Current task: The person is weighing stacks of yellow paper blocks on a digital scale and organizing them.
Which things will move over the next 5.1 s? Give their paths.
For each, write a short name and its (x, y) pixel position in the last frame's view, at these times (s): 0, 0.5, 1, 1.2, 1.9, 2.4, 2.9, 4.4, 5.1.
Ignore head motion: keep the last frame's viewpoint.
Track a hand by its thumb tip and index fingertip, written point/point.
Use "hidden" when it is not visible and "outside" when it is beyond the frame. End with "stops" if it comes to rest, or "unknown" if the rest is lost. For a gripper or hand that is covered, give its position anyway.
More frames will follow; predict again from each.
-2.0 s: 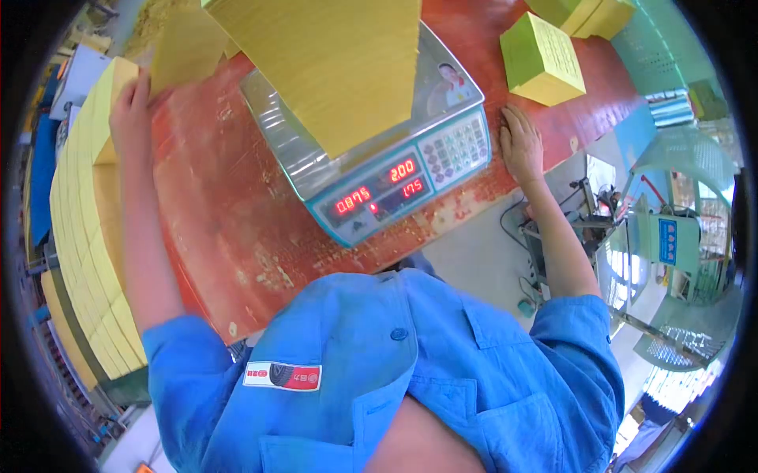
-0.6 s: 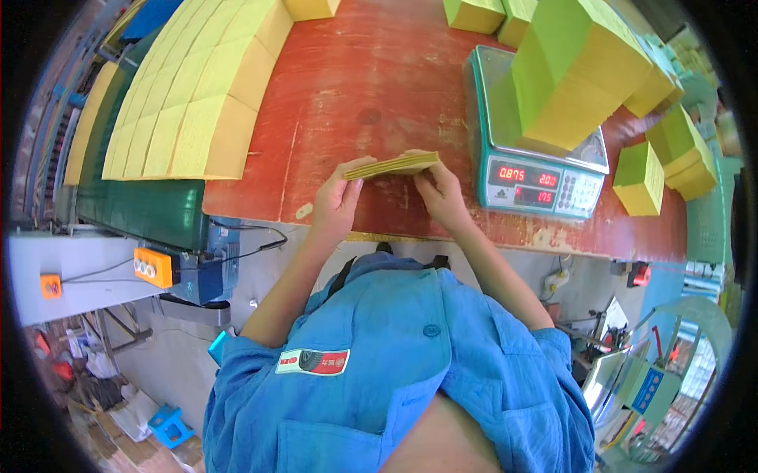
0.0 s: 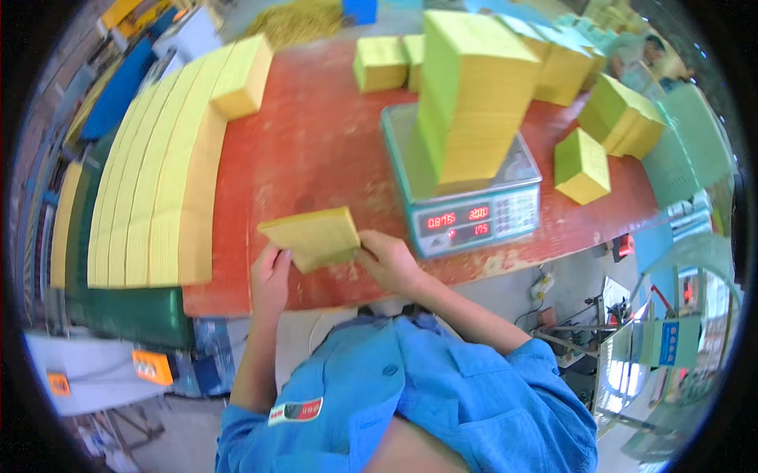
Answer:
thin bundle of yellow sheets: (313, 238) outside (473, 27) (472, 28) (470, 34) hidden hidden hidden hidden
tall yellow paper stack: (471, 101) (471, 101) (471, 101) (471, 101) (471, 101) (471, 101) (471, 101) (442, 122) (643, 197)
left hand: (288, 252)/(291, 239) outside (436, 20)/(429, 27) (439, 21)/(432, 32) (377, 52)/(371, 52) (302, 262)/(286, 246) (300, 263)/(283, 247) (414, 45)/(410, 62) (633, 196)/(628, 166)
right hand: (359, 253)/(354, 242) (529, 8)/outside (512, 35)/(507, 27) (509, 37)/(511, 28) (551, 74)/(542, 74) (553, 206)/(550, 201) (553, 206)/(550, 201) (477, 187)/(453, 192) (649, 232)/(647, 213)

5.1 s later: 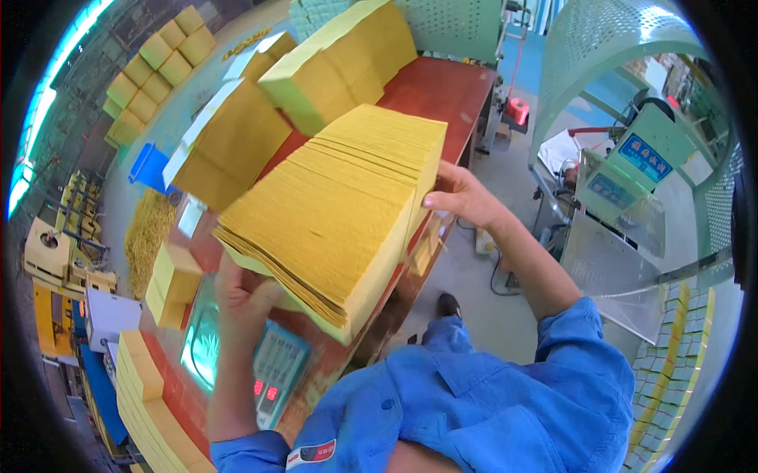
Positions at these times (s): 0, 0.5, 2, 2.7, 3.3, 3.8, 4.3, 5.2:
tall yellow paper stack: (338, 213) (409, 157) (261, 135) (265, 150) (278, 128) (284, 117) (278, 126) (278, 126)
left hand: (286, 284)/(264, 240) (377, 236)/(354, 229) (201, 149)/(218, 146) (221, 142)/(240, 151) (259, 131)/(270, 143) (263, 106)/(271, 119) (266, 233)/(266, 230) (156, 417)/(149, 414)
right hand: (422, 202)/(406, 173) (462, 146)/(450, 124) (303, 114)/(299, 133) (307, 136)/(303, 149) (344, 158)/(338, 173) (330, 146)/(327, 157) (369, 155)/(354, 163) (254, 446)/(235, 437)

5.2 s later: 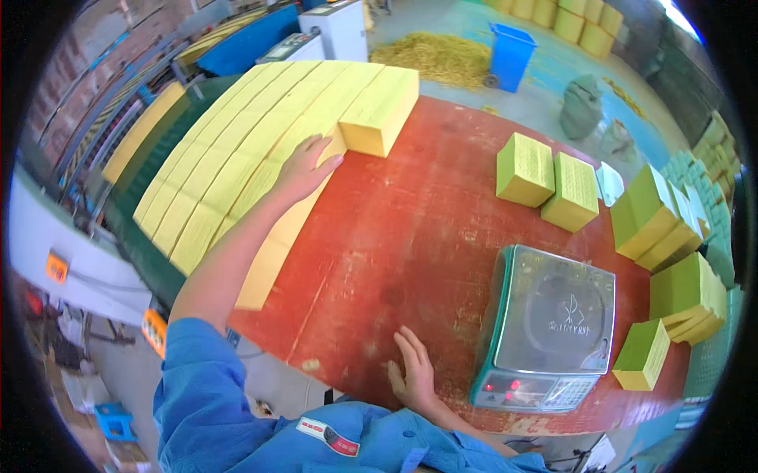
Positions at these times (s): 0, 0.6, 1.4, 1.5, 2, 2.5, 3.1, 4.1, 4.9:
yellow paper block: (372, 123) (371, 131) (367, 329) (386, 345) (381, 378) (445, 418) (598, 326) (575, 352) (575, 352)
yellow paper block: (394, 89) (405, 90) (413, 249) (425, 265) (425, 265) (425, 265) (425, 265) (372, 364) (344, 401)
left hand: (337, 160)/(326, 139) (405, 83)/(404, 70) (425, 239)/(420, 201) (422, 245)/(404, 193) (377, 387)/(352, 336) (381, 405)/(417, 383) (516, 335)/(567, 338) (317, 384)/(294, 338) (299, 414)/(322, 394)
right hand: (393, 364)/(399, 337) (380, 372)/(385, 350) (405, 401)/(400, 393) (408, 422)/(401, 416) (397, 419)/(384, 404) (458, 466)/(491, 421) (576, 343)/(607, 310) (388, 381)/(403, 341) (412, 421)/(432, 387)

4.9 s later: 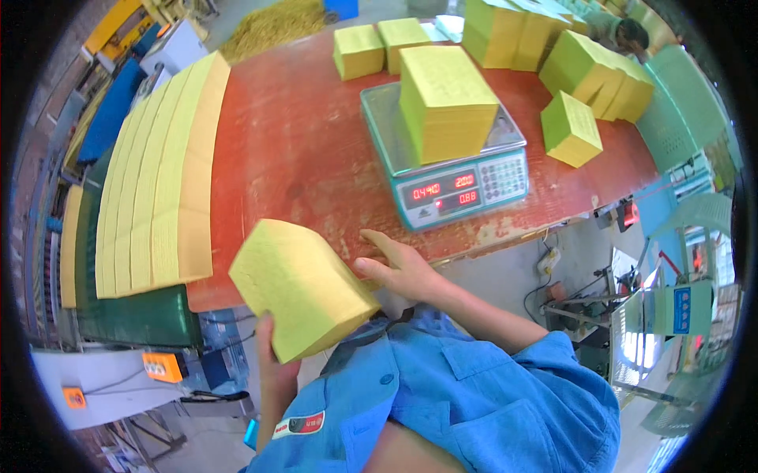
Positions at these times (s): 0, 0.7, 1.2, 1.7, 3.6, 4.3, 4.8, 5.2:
yellow paper block: (302, 287) (433, 40) (444, 47) stops
thin bundle of yellow sheets: hidden hidden hidden hidden hidden (410, 31) (409, 25) (303, 36)
left hand: (267, 315)/(280, 291) outside/(414, 20) (420, 7)/(413, 29) (395, 52)/(407, 58) (311, 162)/(305, 160) (418, 46)/(415, 44) (412, 35)/(414, 38) (282, 34)/(282, 31)
right hand: (359, 261)/(366, 230) (475, 42)/(463, 55) (477, 52)/(465, 65) (491, 60)/(472, 63) (545, 188)/(543, 175) (548, 197)/(548, 187) (547, 193)/(547, 181) (539, 186)/(539, 175)

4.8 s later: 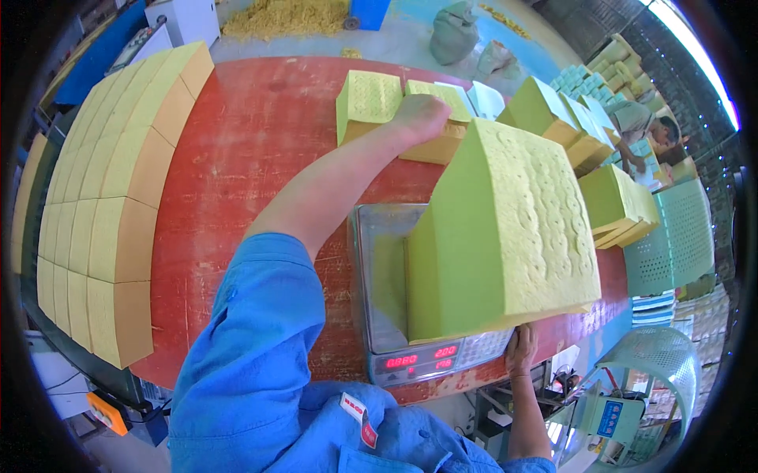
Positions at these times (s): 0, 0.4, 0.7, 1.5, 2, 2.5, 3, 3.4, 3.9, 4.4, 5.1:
thin bundle of yellow sheets: (441, 102) (297, 86) (238, 291) (322, 409) (559, 152) (527, 161) (527, 173) stops
left hand: (440, 118)/(440, 120) (265, 80)/(267, 71) (207, 305)/(199, 298) (296, 429)/(298, 416) (513, 123)/(493, 135) (487, 151)/(466, 168) (485, 167)/(461, 188) (476, 169)/(462, 190) (311, 227)/(310, 244) (207, 292)/(225, 302) (558, 240)/(551, 195)
right hand: (517, 333)/(520, 321) (512, 327)/(515, 316) (531, 339)/(532, 332) (363, 423)/(359, 416) (620, 206)/(611, 152) (573, 194)/(574, 155) (573, 209)/(577, 174) (577, 211)/(573, 184) (572, 263)/(569, 248) (535, 307)/(529, 300) (512, 239)/(503, 230)

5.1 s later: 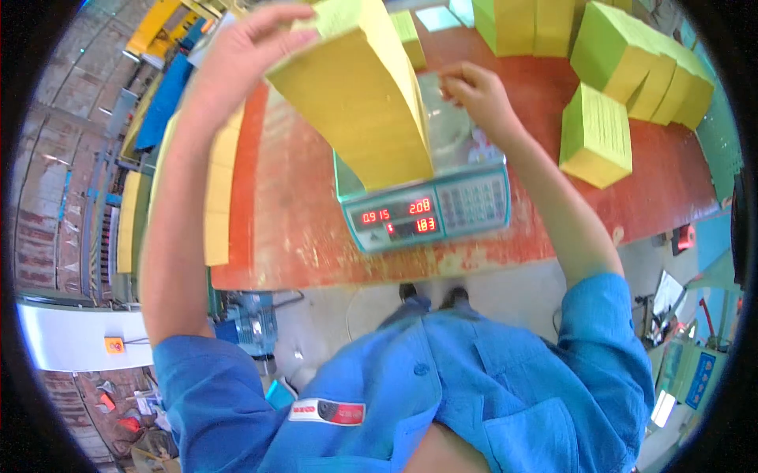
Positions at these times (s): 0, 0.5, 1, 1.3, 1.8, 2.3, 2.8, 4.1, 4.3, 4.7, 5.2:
yellow paper block: (385, 156) (385, 156) (385, 156) (385, 156) (385, 156) (385, 156) (385, 156) (392, 178) (385, 192) (283, 192) (295, 199)
yellow paper block: (349, 73) (349, 73) (349, 73) (349, 73) (349, 73) (349, 73) (349, 73) (328, 108) (331, 129) (249, 249) (279, 250)
thin bundle of yellow sheets: (326, 21) (321, 11) (396, 110) (317, 173) (277, 66) (394, 25) hidden hidden (384, 25) stops
left hand: (302, 38)/(310, 21) (300, 42)/(307, 35) (401, 222)/(401, 187) (241, 212)/(264, 170) (257, 82)/(271, 79) (380, 26)/(382, 25) (315, 36)/(319, 36) (325, 60)/(314, 30) (271, 109)/(270, 72) (238, 276)/(231, 251) (261, 298)/(237, 264)
right hand: (448, 82)/(441, 79) (462, 101)/(454, 96) (457, 116)/(430, 89) (361, 227)/(341, 179) (311, 209)/(316, 149) (404, 260)/(427, 205) (479, 223)/(489, 186) (419, 187)/(398, 192) (404, 193)/(382, 201) (287, 226)/(291, 201) (313, 228)/(314, 189)

